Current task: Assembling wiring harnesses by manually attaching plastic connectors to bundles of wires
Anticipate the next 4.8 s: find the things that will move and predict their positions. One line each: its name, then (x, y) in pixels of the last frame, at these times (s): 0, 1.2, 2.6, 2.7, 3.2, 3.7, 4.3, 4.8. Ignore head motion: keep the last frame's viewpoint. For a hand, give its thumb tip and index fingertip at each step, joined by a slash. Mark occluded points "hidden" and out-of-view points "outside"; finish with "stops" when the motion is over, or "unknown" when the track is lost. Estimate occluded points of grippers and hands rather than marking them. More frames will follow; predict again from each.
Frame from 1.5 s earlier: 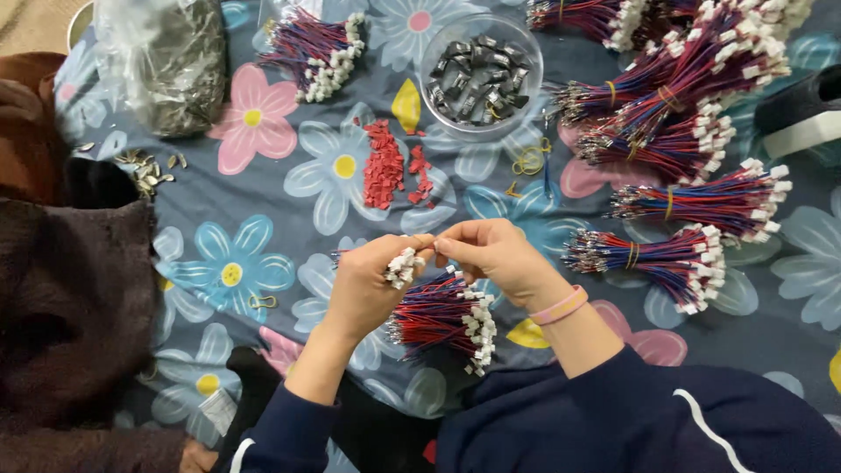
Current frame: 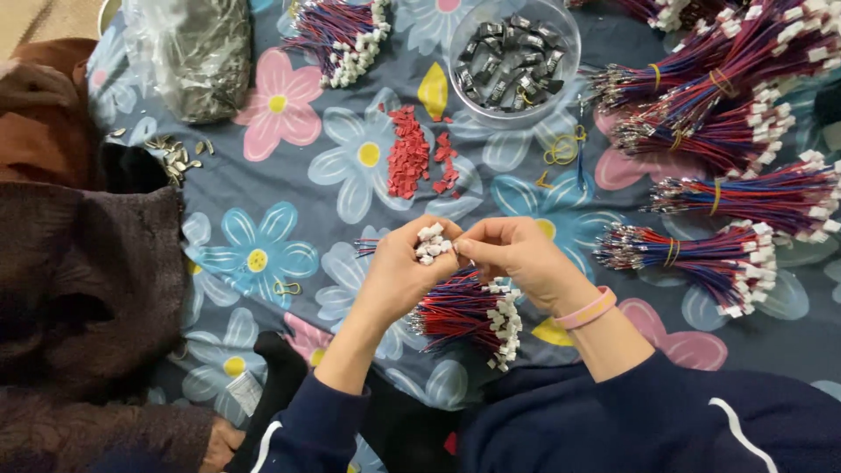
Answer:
small bunch of red and blue wires with white connectors: (420, 246) (394, 260) stops
wire pair with white connector: hidden (451, 265) (471, 234) (469, 235) (473, 232) (476, 235) hidden hidden
left hand: (465, 253)/(461, 232) (459, 199)/(452, 196) (463, 238)/(474, 234) (460, 238)/(470, 232) (468, 236)/(478, 237) (472, 243)/(480, 235) (410, 208)/(414, 204) (428, 176)/(424, 174)
right hand: (458, 245)/(458, 249) (460, 266)/(452, 261) (473, 235)/(466, 237) (471, 234)/(466, 237) (471, 227)/(465, 234) (473, 238)/(473, 243) (471, 276)/(476, 270) (464, 272)/(461, 265)

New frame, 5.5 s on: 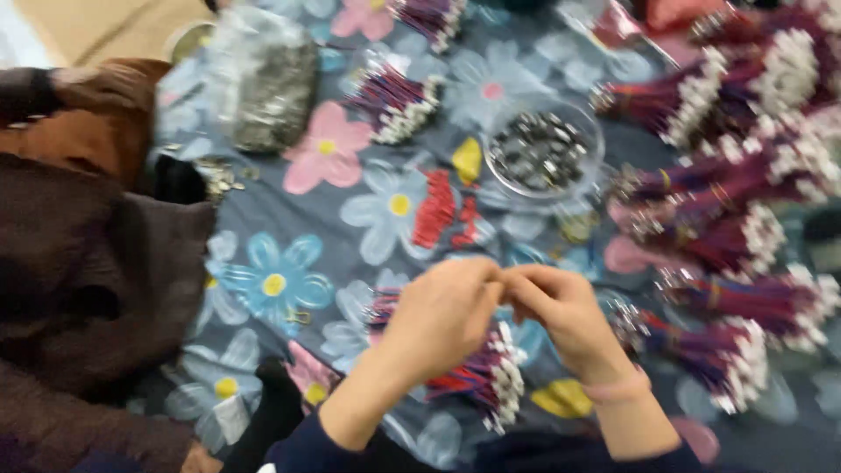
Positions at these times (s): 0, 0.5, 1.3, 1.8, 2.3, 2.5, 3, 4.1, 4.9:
wire pair with white connector: (489, 299) (499, 278) (485, 287) (489, 293) hidden hidden hidden hidden hidden
left hand: (496, 288)/(491, 294) (503, 288)/(509, 273) (489, 294)/(494, 285) (489, 301)/(493, 296) (437, 278)/(439, 278) (462, 248)/(456, 242) (458, 251)/(460, 244) (427, 331)/(429, 332) (96, 244)/(95, 236)
right hand: (504, 278)/(496, 295) (507, 279)/(499, 279) (494, 287)/(490, 291) (493, 293)/(493, 302) (495, 324)/(491, 320) (493, 323)/(488, 323) (494, 317)/(490, 317) (483, 359)/(483, 357) (478, 341)/(480, 349)

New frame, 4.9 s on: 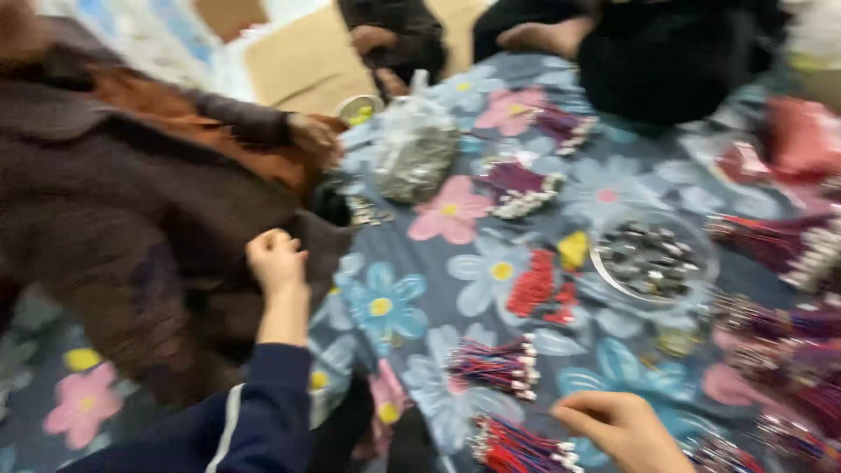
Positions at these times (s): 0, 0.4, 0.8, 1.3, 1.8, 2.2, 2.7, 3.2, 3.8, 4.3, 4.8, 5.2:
wire pair with white connector: hidden (548, 391) (549, 398) (535, 406) (534, 412) (536, 411) (561, 394) (575, 376) (571, 382) (584, 376) (578, 385) (573, 387)
left hand: (282, 239)/(283, 233) (236, 224)/(237, 219) (249, 215)/(251, 213) (270, 227)/(271, 221) (273, 227)/(274, 224) (252, 207)/(256, 207) (512, 297)/(516, 302) (579, 382)/(586, 380) (579, 395)/(580, 382) (587, 381)/(593, 374) (586, 393)/(588, 389) (579, 393)/(578, 390)
right hand: (557, 416)/(556, 425) (580, 408)/(570, 395) (583, 387)/(573, 383) (569, 389)/(555, 389) (563, 395)/(547, 396) (572, 398)/(554, 398) (573, 384)/(555, 386) (585, 384)/(571, 374) (578, 389)/(592, 369) (591, 378)/(582, 381) (588, 383)/(577, 384) (580, 391)/(573, 392)

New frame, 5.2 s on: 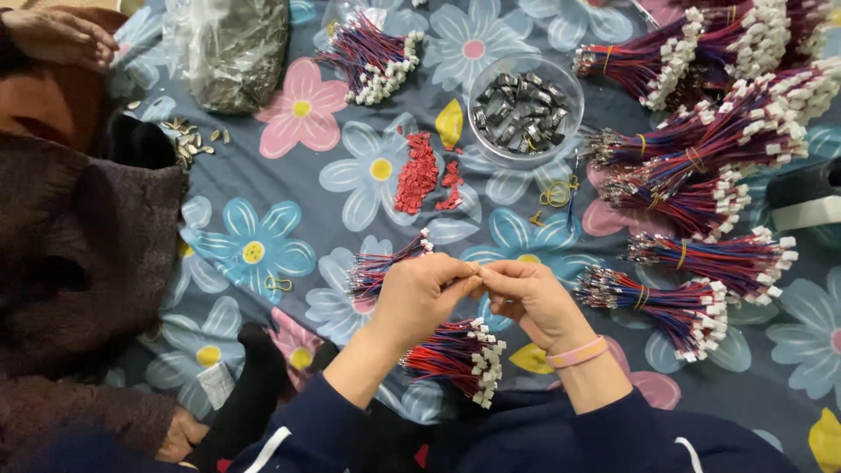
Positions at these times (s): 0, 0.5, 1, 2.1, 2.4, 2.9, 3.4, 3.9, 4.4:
wire pair with white connector: hidden hidden hidden hidden (453, 320) (482, 276) stops
left hand: (478, 281)/(476, 279) (479, 280)/(479, 272) (474, 272)/(479, 259) (454, 155)/(440, 153) (437, 146)/(439, 152) (483, 271)/(487, 268) (477, 286)/(475, 275) (483, 288)/(485, 278) (483, 289)/(481, 285)
right hand: (481, 274)/(475, 277) (479, 271)/(475, 277) (481, 268)/(479, 276) (475, 328)/(478, 326) (476, 322)/(479, 325) (485, 274)/(478, 281) (476, 281)/(466, 282) (485, 281)/(482, 284) (477, 280)/(469, 279)

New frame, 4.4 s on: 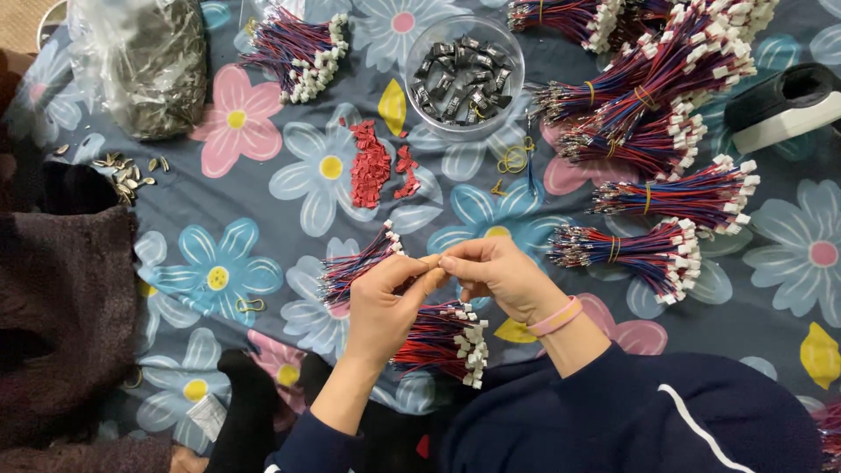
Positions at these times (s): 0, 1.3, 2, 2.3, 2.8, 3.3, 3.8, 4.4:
wire pair with white connector: hidden hidden (417, 257) (431, 246) (438, 252) (438, 249) (439, 255) hidden
left hand: (443, 272)/(440, 268) (364, 223)/(364, 214) (411, 169)/(409, 166) (429, 250)/(434, 234) (436, 259)/(436, 248) (433, 252)/(441, 248) (438, 264)/(441, 267) (375, 236)/(378, 228)
right hand: (439, 263)/(432, 262) (451, 313)/(458, 308) (428, 261)/(425, 257) (440, 247)/(434, 249) (448, 249)/(437, 246) (446, 253)/(441, 252) (443, 257)/(439, 259) (467, 300)/(470, 301)

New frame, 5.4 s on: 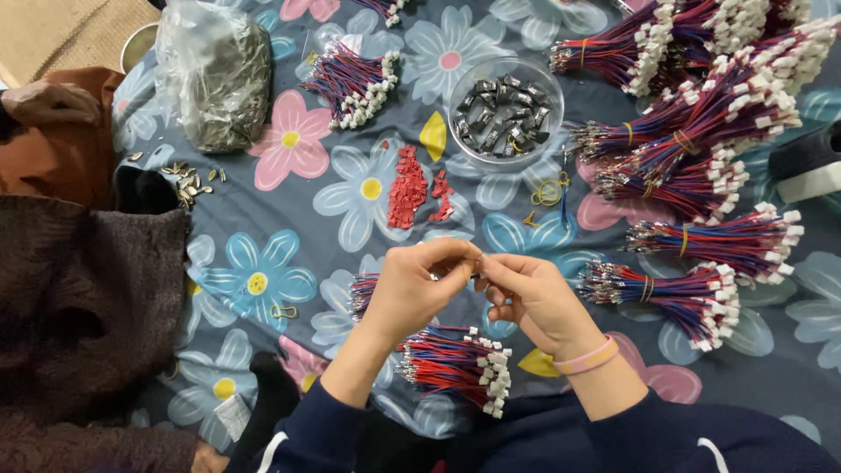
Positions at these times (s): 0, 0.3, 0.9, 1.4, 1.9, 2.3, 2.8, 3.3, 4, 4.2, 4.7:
wire pair with white connector: hidden hidden hidden hidden hidden (449, 325) (438, 320) (437, 298) (426, 300) (428, 299) (422, 314)
left hand: (473, 265)/(482, 255) (481, 279)/(479, 263) (470, 283)/(473, 272) (476, 289)/(476, 285) (471, 287)/(470, 291) (410, 270)/(412, 264) (432, 221)/(432, 213) (433, 221)/(428, 216) (408, 222)/(409, 217) (417, 229)/(415, 225) (429, 212)/(439, 208)
right hand: (482, 263)/(472, 267) (480, 268)/(470, 265) (478, 274)/(475, 277) (479, 280)/(474, 281) (474, 280)/(468, 284) (457, 307)/(458, 304) (464, 318)/(462, 320) (460, 284)/(457, 288) (457, 299)/(455, 292) (455, 295)/(451, 289) (450, 296)/(444, 293)

